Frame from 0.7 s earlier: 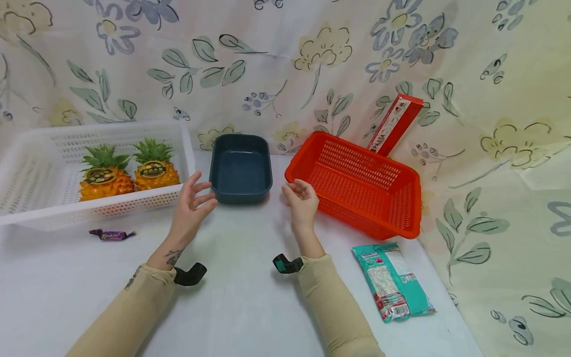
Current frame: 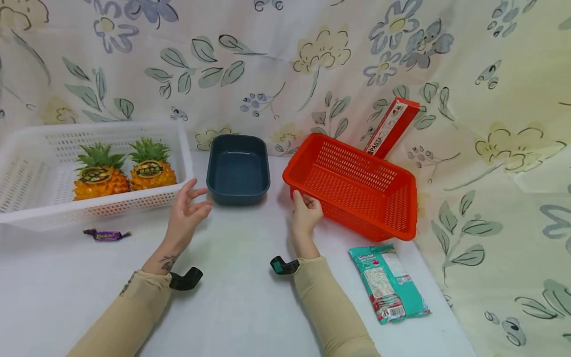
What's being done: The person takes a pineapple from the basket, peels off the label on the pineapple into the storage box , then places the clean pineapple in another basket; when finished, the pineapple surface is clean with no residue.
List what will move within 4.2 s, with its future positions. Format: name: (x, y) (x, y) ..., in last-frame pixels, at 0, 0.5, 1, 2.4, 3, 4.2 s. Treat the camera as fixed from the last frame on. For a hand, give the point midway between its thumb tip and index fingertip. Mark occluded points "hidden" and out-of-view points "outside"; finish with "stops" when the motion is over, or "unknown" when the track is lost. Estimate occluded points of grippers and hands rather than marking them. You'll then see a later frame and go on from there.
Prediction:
left hand: (201, 191) (196, 185) (186, 139) (167, 154) (169, 164) (166, 170)

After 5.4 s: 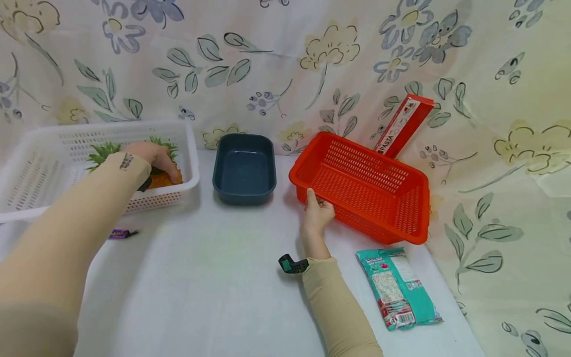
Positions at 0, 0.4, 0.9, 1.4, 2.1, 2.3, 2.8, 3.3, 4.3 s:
small pineapple: (161, 172) (162, 171) (162, 171) (159, 167) (163, 134) (174, 135) (217, 183) (220, 241) (229, 247)
left hand: (171, 172) (171, 172) (172, 173) (168, 158) (171, 129) (179, 133) (210, 193) (209, 252) (219, 255)

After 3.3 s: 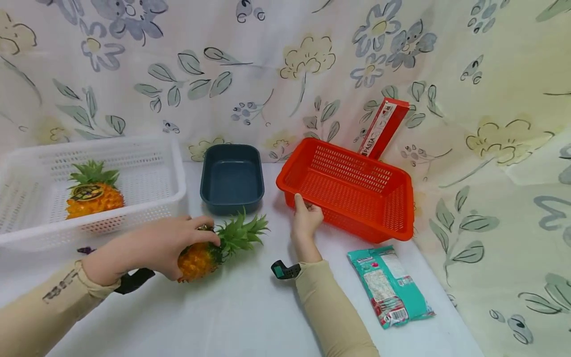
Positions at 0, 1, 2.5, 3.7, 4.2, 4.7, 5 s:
small pineapple: (210, 252) (219, 257) (216, 253) (233, 230) stops
round pineapple label sticker: hidden hidden (202, 246) (221, 221) stops
left hand: (199, 264) (209, 266) (190, 258) (212, 230) stops
right hand: (298, 195) (296, 200) (252, 245) (267, 230) (259, 211) (224, 199) (217, 211)

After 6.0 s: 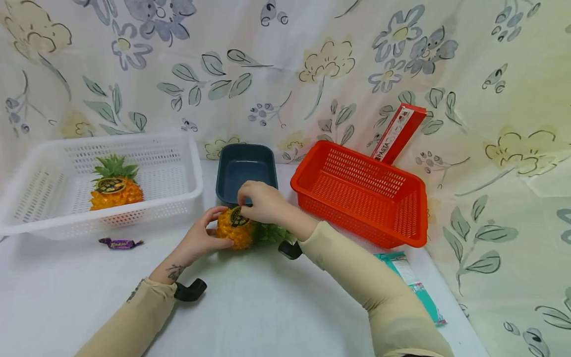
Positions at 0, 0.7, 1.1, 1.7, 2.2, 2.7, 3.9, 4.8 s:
round pineapple label sticker: (238, 216) (250, 192) (252, 195) (255, 198) stops
left hand: (228, 225) (228, 226) (228, 226) (229, 226) (229, 227) (229, 228) (144, 218) (123, 210)
right hand: (240, 210) (259, 191) (258, 167) (254, 170) (236, 203) (231, 231) (229, 234) (221, 234)

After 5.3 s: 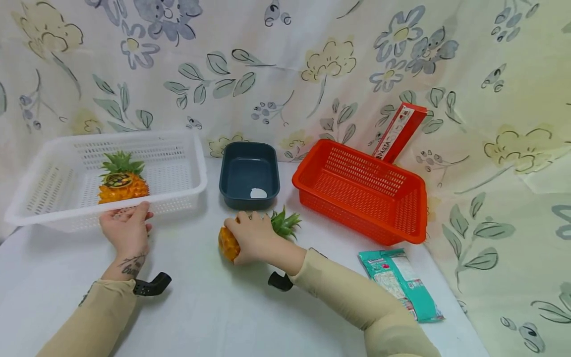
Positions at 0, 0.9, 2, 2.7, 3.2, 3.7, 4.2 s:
small pineapple: (248, 238) (268, 253) (268, 251) (272, 252) (286, 221) (332, 151) (337, 161)
right hand: (227, 247) (264, 271) (252, 251) (256, 256) (270, 224) (322, 150) (333, 161)

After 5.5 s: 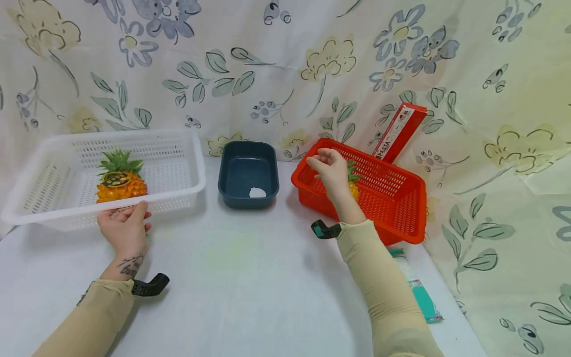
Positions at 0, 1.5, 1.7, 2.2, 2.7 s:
left hand: (128, 203) (128, 203) (128, 202) (180, 206) (201, 170)
right hand: (312, 154) (323, 200) stops

